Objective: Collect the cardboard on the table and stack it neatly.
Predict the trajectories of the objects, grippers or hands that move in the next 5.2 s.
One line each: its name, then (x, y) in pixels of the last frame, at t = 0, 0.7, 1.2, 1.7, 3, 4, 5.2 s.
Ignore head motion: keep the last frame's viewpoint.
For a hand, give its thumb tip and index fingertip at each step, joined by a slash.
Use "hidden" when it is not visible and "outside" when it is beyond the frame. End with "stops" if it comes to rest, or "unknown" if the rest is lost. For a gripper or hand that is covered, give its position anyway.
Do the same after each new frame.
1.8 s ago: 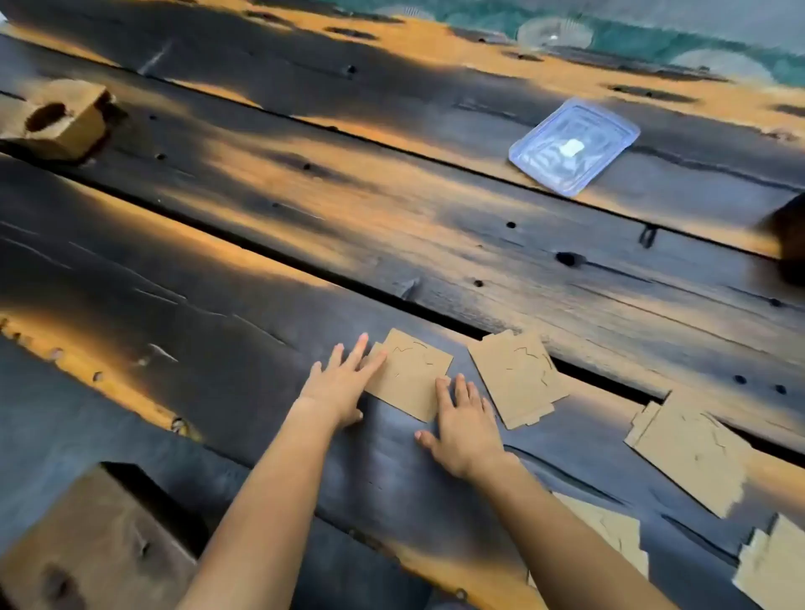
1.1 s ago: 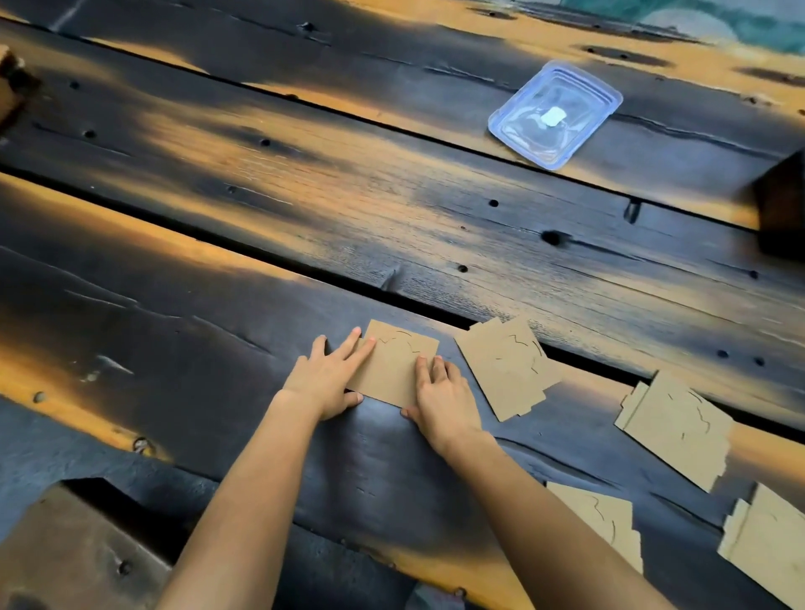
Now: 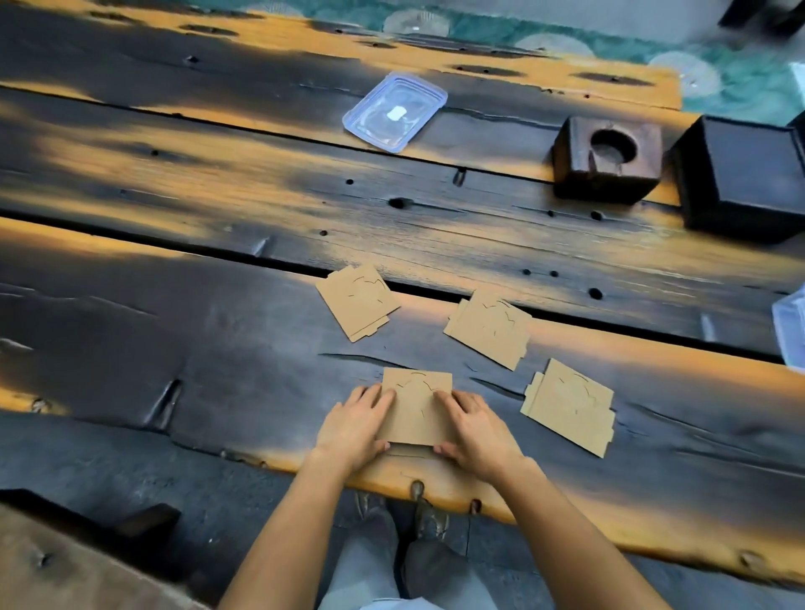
flat brown cardboard piece: (416, 406) (424, 421) (421, 419) (419, 408) (419, 408) hidden hidden
flat brown cardboard piece: (358, 301) (358, 301) (358, 301) (359, 300) (366, 314) (433, 413) (417, 420)
left hand: (388, 442)/(388, 387) (386, 457)/(393, 408) (385, 405)/(385, 354) (318, 295)/(361, 262) (347, 334)/(353, 293) (412, 447)/(411, 394) (384, 451)/(390, 412)
right hand: (433, 444)/(439, 389) (445, 464)/(449, 422) (409, 409)/(431, 380) (345, 331)/(377, 313) (383, 342)/(387, 297) (453, 453)/(460, 399) (439, 461)/(446, 413)

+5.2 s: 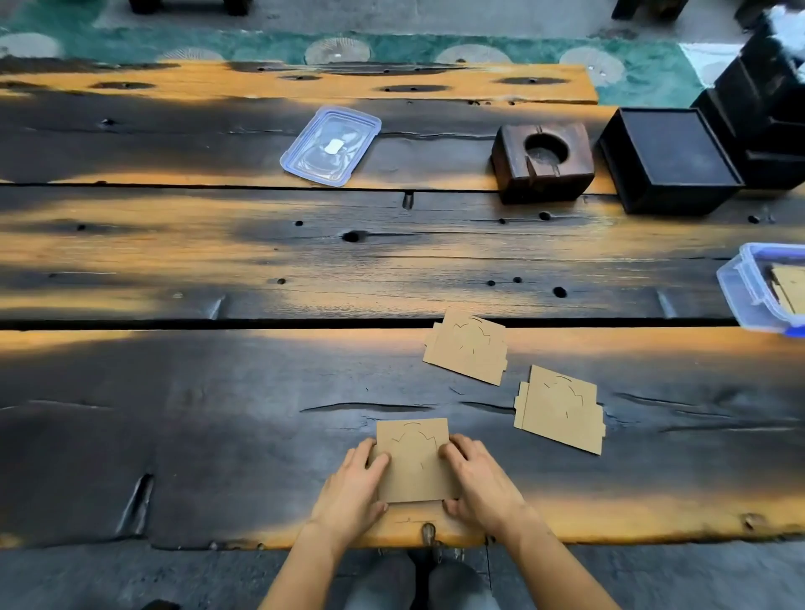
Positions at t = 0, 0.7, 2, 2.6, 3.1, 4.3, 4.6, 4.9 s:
flat brown cardboard piece: (561, 409) (561, 409) (556, 408) (461, 418) (414, 454) (415, 459) (416, 470) (416, 470)
left hand: (387, 500)/(385, 457) (478, 443)/(465, 399) (545, 434)/(539, 389) (453, 454)/(438, 409) (397, 493)/(387, 445) (418, 458)/(390, 413) (434, 395)/(435, 342) (441, 374)/(449, 323)
right hand: (445, 498)/(442, 445) (518, 467)/(531, 403) (588, 444)/(592, 386) (495, 454)/(489, 393) (446, 489)/(437, 442) (439, 450)/(452, 400) (479, 400)/(495, 344) (481, 386)/(493, 328)

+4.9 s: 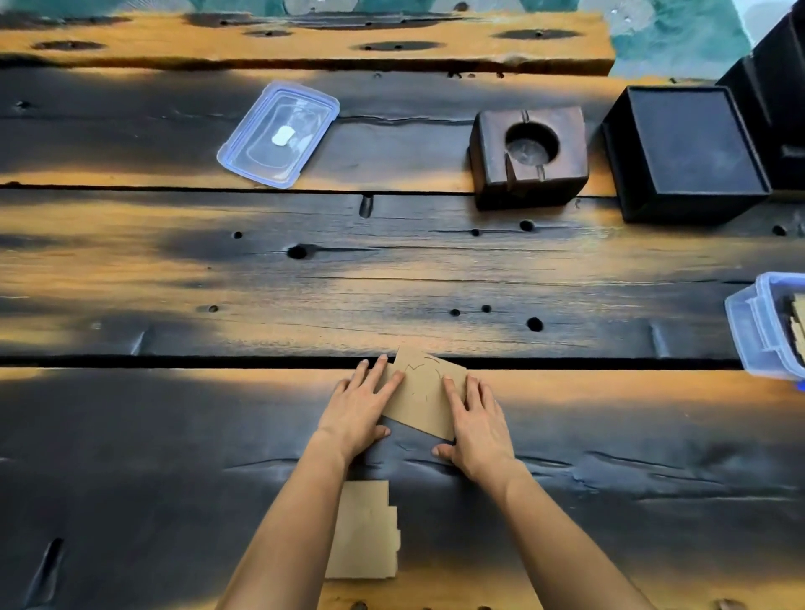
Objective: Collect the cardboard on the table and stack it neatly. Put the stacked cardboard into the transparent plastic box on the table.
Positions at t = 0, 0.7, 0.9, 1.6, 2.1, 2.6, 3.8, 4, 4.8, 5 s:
flat brown cardboard piece: (425, 395) (420, 378) (417, 381) (356, 462) (336, 527) (342, 528) (397, 297) (401, 306) (430, 337) (450, 360)
left hand: (387, 425)/(400, 364) (394, 412)/(396, 361) (391, 417)/(393, 361) (337, 512)/(328, 446) (307, 580)/(305, 514) (302, 570)/(317, 508) (338, 277)/(358, 281) (348, 280)/(373, 296) (425, 322)/(413, 307) (460, 341)/(434, 335)
right hand: (433, 440)/(451, 371) (442, 413)/(443, 347) (436, 416)/(439, 347) (384, 505)/(391, 433) (354, 581)/(368, 515) (372, 579)/(372, 517) (436, 284)/(430, 276) (445, 289)/(427, 283) (484, 320)/(464, 318) (515, 328)/(484, 336)

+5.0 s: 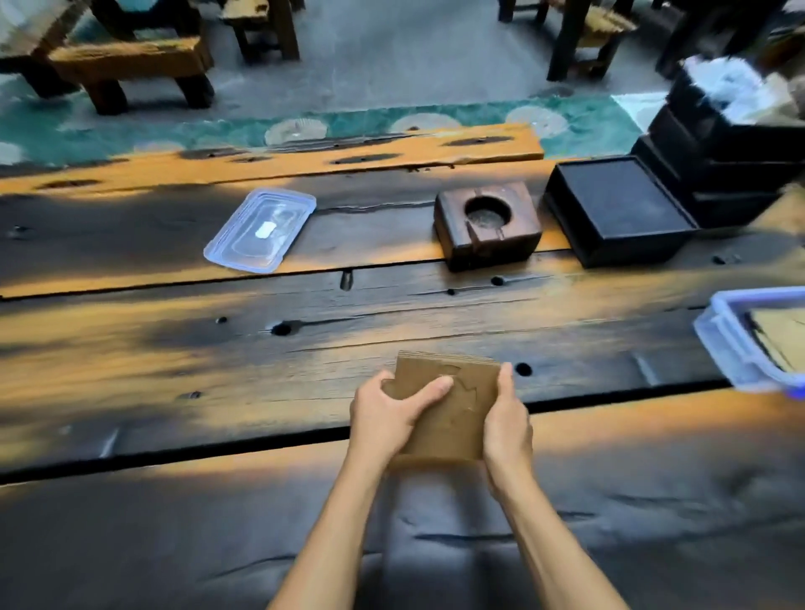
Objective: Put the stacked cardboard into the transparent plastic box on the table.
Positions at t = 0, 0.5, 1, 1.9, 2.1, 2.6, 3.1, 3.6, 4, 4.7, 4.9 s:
flat brown cardboard piece: (445, 407) (723, 522) outside outside outside outside outside outside outside outside outside
left hand: (451, 379)/(424, 383) (677, 502)/(640, 472) outside outside outside (803, 341)/(761, 341) outside/(791, 313) (801, 368)/(788, 321) (789, 365)/(781, 321) outside/(776, 324) outside/(777, 322)
right hand: (503, 364)/(475, 381) (758, 473)/(726, 510) outside outside outside outside outside outside outside outside outside

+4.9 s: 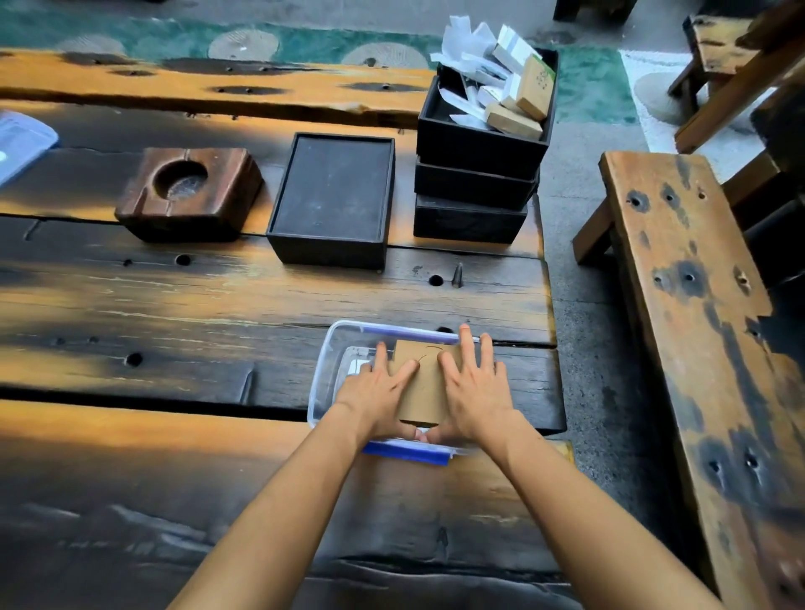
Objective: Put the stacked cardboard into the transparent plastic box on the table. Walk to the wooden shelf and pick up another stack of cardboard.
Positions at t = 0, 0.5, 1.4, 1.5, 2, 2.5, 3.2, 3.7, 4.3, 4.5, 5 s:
flat brown cardboard piece: (425, 381) (400, 420) hidden hidden hidden hidden hidden hidden hidden hidden hidden
left hand: (418, 434)/(408, 363) (187, 439)/(137, 379) unknown
right hand: (417, 436)/(445, 353) (184, 428)/(225, 341) unknown

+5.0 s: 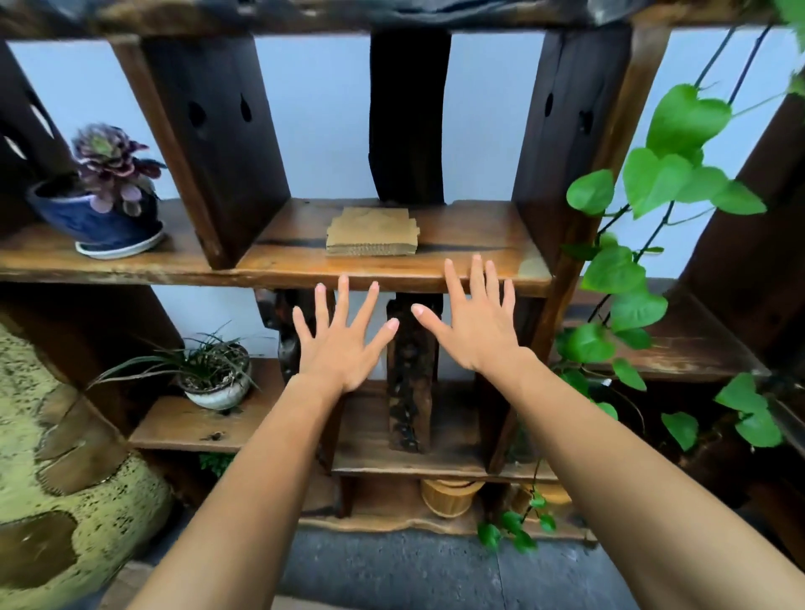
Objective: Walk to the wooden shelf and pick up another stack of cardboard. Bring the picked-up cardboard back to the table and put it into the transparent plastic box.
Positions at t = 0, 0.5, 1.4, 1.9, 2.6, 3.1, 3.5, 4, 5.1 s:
thick stack of brown cardboard: (372, 230) (372, 230) (379, 237) (384, 196) (403, 219) (411, 220) (405, 217) (412, 223) (514, 432)
left hand: (391, 321)/(371, 282) (351, 239)/(318, 209) (349, 218)/(329, 228) (333, 165)/(341, 185) (349, 187)/(366, 188) (358, 190)/(379, 195) (408, 215)/(390, 200) (408, 224)/(388, 210) (502, 439)/(498, 413)
right hand: (420, 304)/(451, 260) (409, 243)/(444, 222) (388, 216)/(412, 227) (390, 185)/(405, 174) (448, 184)/(429, 191) (461, 198)/(436, 209) (460, 185)/(428, 207) (418, 218)/(435, 214) (520, 435)/(545, 440)

